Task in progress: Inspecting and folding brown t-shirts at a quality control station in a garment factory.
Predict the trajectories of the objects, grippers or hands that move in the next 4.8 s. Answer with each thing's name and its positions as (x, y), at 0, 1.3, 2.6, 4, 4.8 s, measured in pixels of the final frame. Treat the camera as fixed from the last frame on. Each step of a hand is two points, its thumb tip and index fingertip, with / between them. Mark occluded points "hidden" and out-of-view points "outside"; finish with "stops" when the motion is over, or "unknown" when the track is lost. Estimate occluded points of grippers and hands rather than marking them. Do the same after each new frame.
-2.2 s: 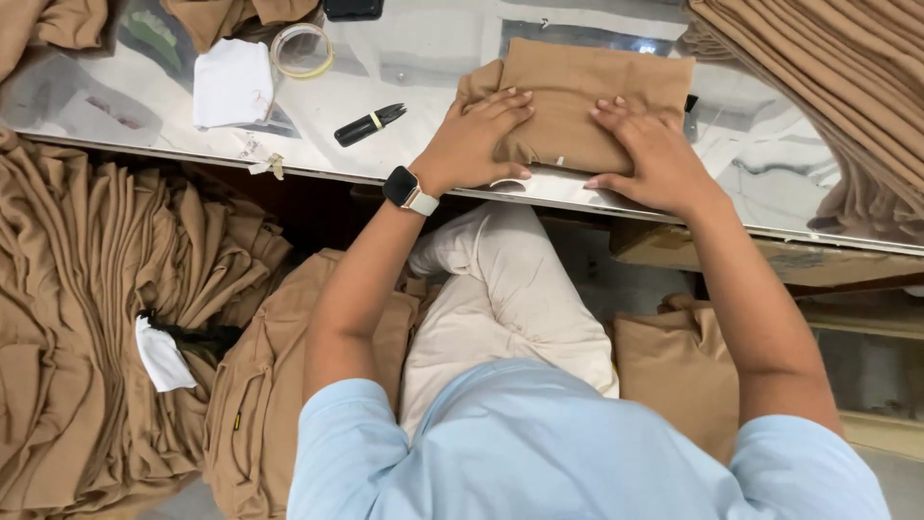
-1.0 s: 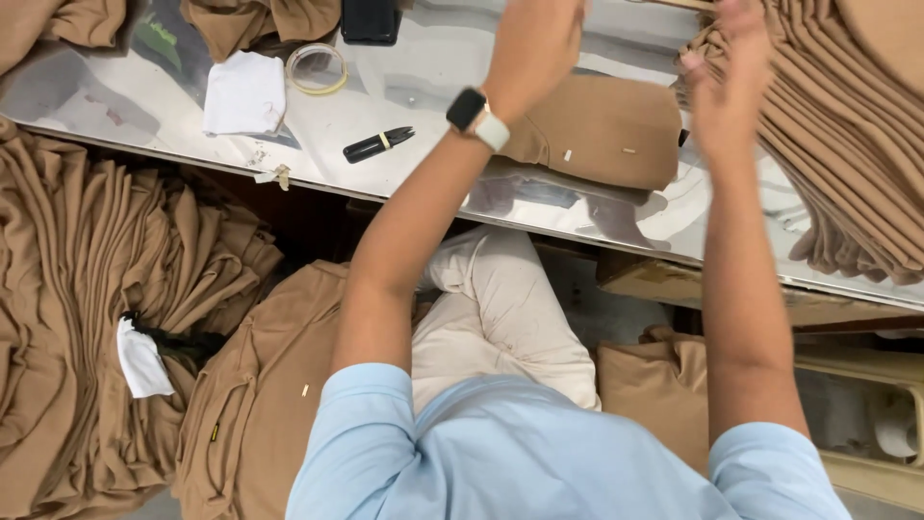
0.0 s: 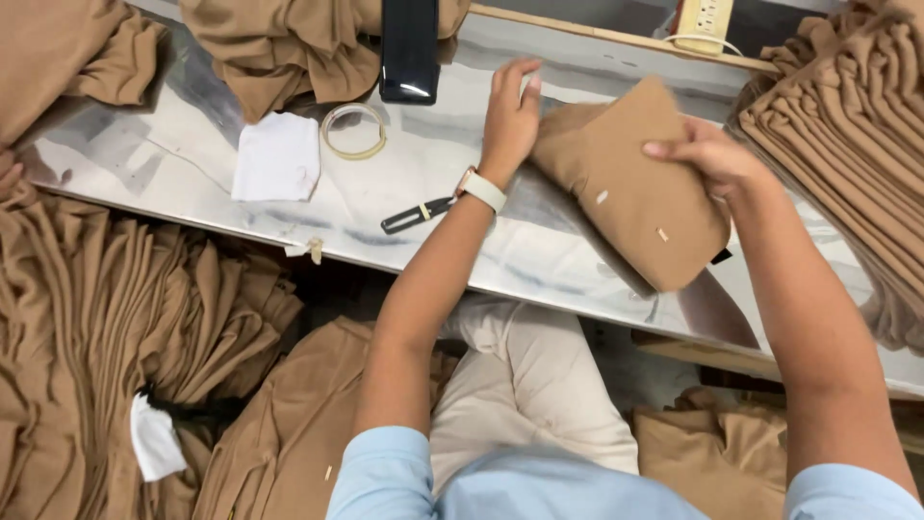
folded brown t-shirt: (635, 181) (558, 35) stops
brown crew-neck t-shirt: (289, 433) (289, 433) (289, 433) (456, 425) (544, 387)
left hand: (541, 88)/(548, 72) (557, 134)/(553, 108) (360, 406)/(358, 392) (579, 434)/(593, 417) (499, 455)/(504, 442)
right hand: (651, 148)/(644, 131) outside (488, 403)/(497, 406) (566, 402)/(555, 394) (725, 387)/(691, 348)

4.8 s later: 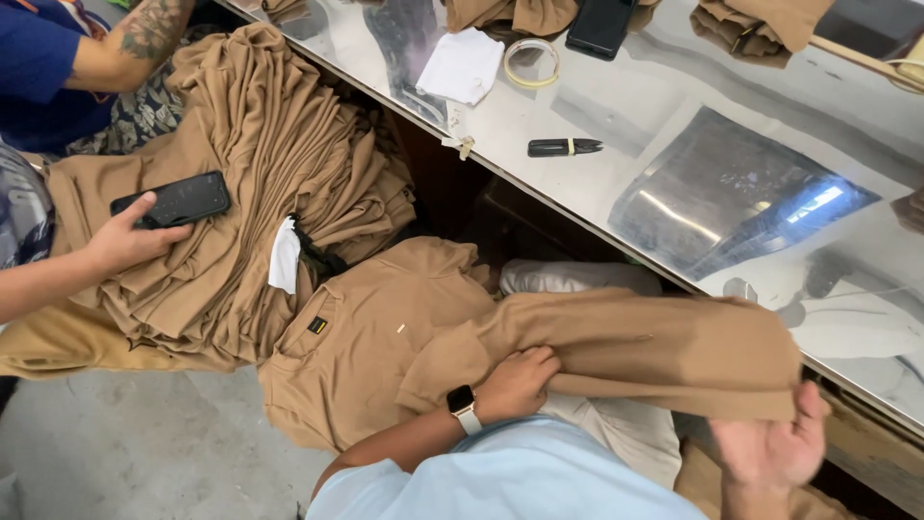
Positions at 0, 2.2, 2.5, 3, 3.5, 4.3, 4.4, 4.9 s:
brown crew-neck t-shirt: (606, 347) (837, 211) (785, 234) (767, 245) (773, 255) (765, 257) (765, 256) (758, 260)
left hand: (541, 387)/(550, 379) (632, 188)/(640, 183) (613, 202)/(611, 198) (665, 185)/(660, 176) (759, 86)/(749, 94) (790, 118)/(782, 117) (791, 119)/(788, 117) (780, 122)/(782, 121)

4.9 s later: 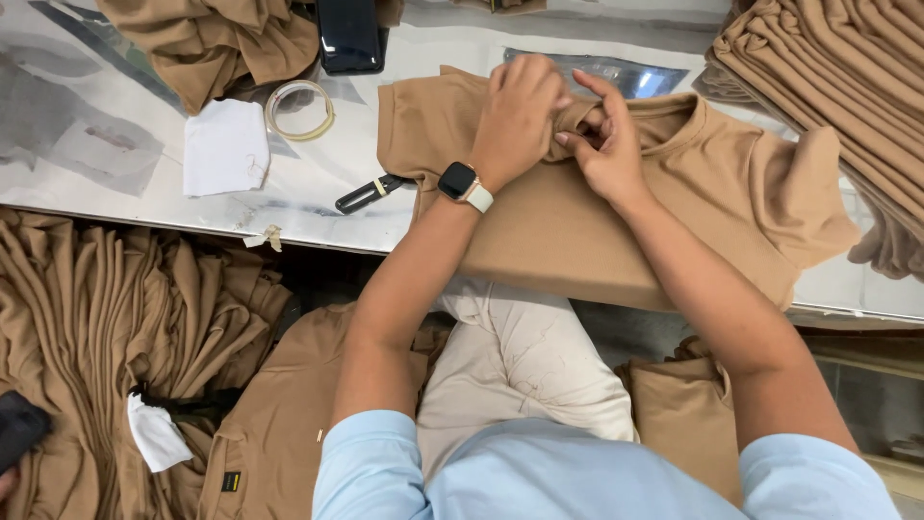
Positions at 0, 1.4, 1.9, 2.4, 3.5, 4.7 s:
brown crew-neck t-shirt: (606, 214) (585, 209) (572, 211) (566, 210) (558, 202) (556, 205)
left hand: (551, 101)/(552, 100) (545, 96)/(541, 100) (549, 100)/(550, 100) (538, 91)/(545, 95) (550, 90)/(552, 98) (562, 137)/(562, 141)
right hand: (561, 136)/(577, 75) (557, 137)/(572, 75) (559, 138)/(574, 74) (558, 136)/(576, 71) (558, 133)/(576, 63) (574, 110)/(580, 126)

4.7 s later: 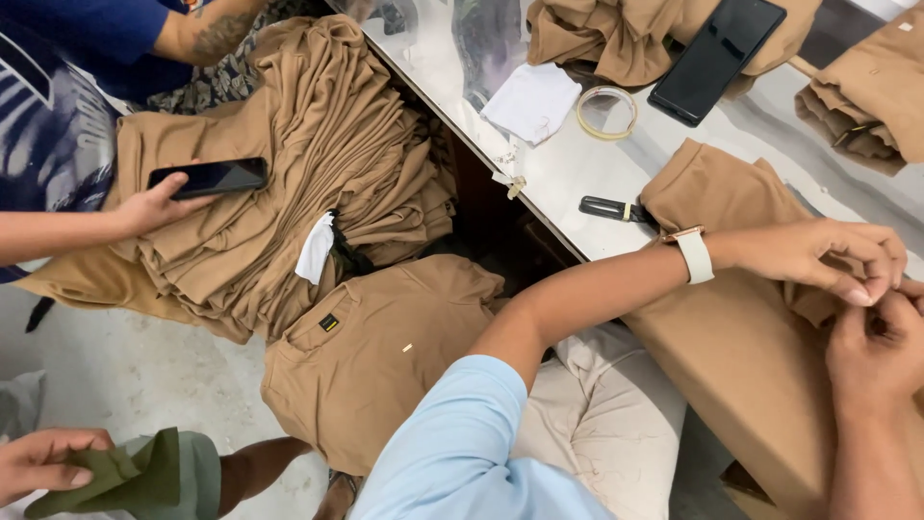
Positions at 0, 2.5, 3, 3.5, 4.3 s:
brown crew-neck t-shirt: (772, 347) hidden (840, 381) (831, 380) (831, 381)
black thread snips: (618, 209) (628, 200) (821, 212) (880, 234) (904, 260)
left hand: (870, 299)/(859, 302) (622, 202)/(622, 175) (812, 224)/(803, 206) (876, 247)/(840, 229) (885, 264)/(860, 243)

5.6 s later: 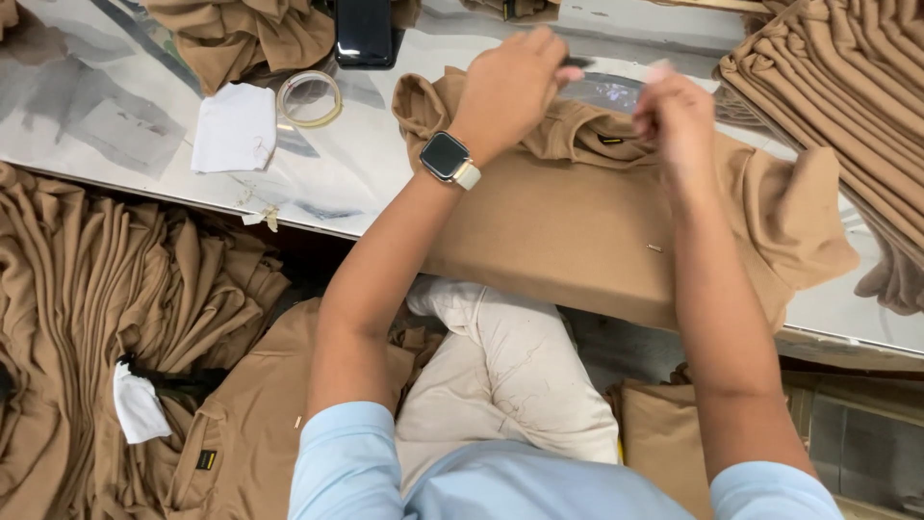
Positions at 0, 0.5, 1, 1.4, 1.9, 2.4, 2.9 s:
black thread snips: (570, 62) (554, 103) (508, 84) (497, 66) (468, 55) (464, 53) (479, 51)
left hand: (578, 72)/(549, 75) (542, 112)/(545, 103) (543, 88)/(523, 83) (505, 83)/(493, 75) (490, 62)/(476, 61) (493, 70)/(477, 60) (467, 78)/(471, 57)
right hand: (654, 81)/(650, 114) (570, 144)/(596, 112) (571, 140)/(592, 92) (574, 138)/(608, 54) (576, 133)/(598, 59) (580, 129)/(591, 78) (691, 50)/(702, 53)

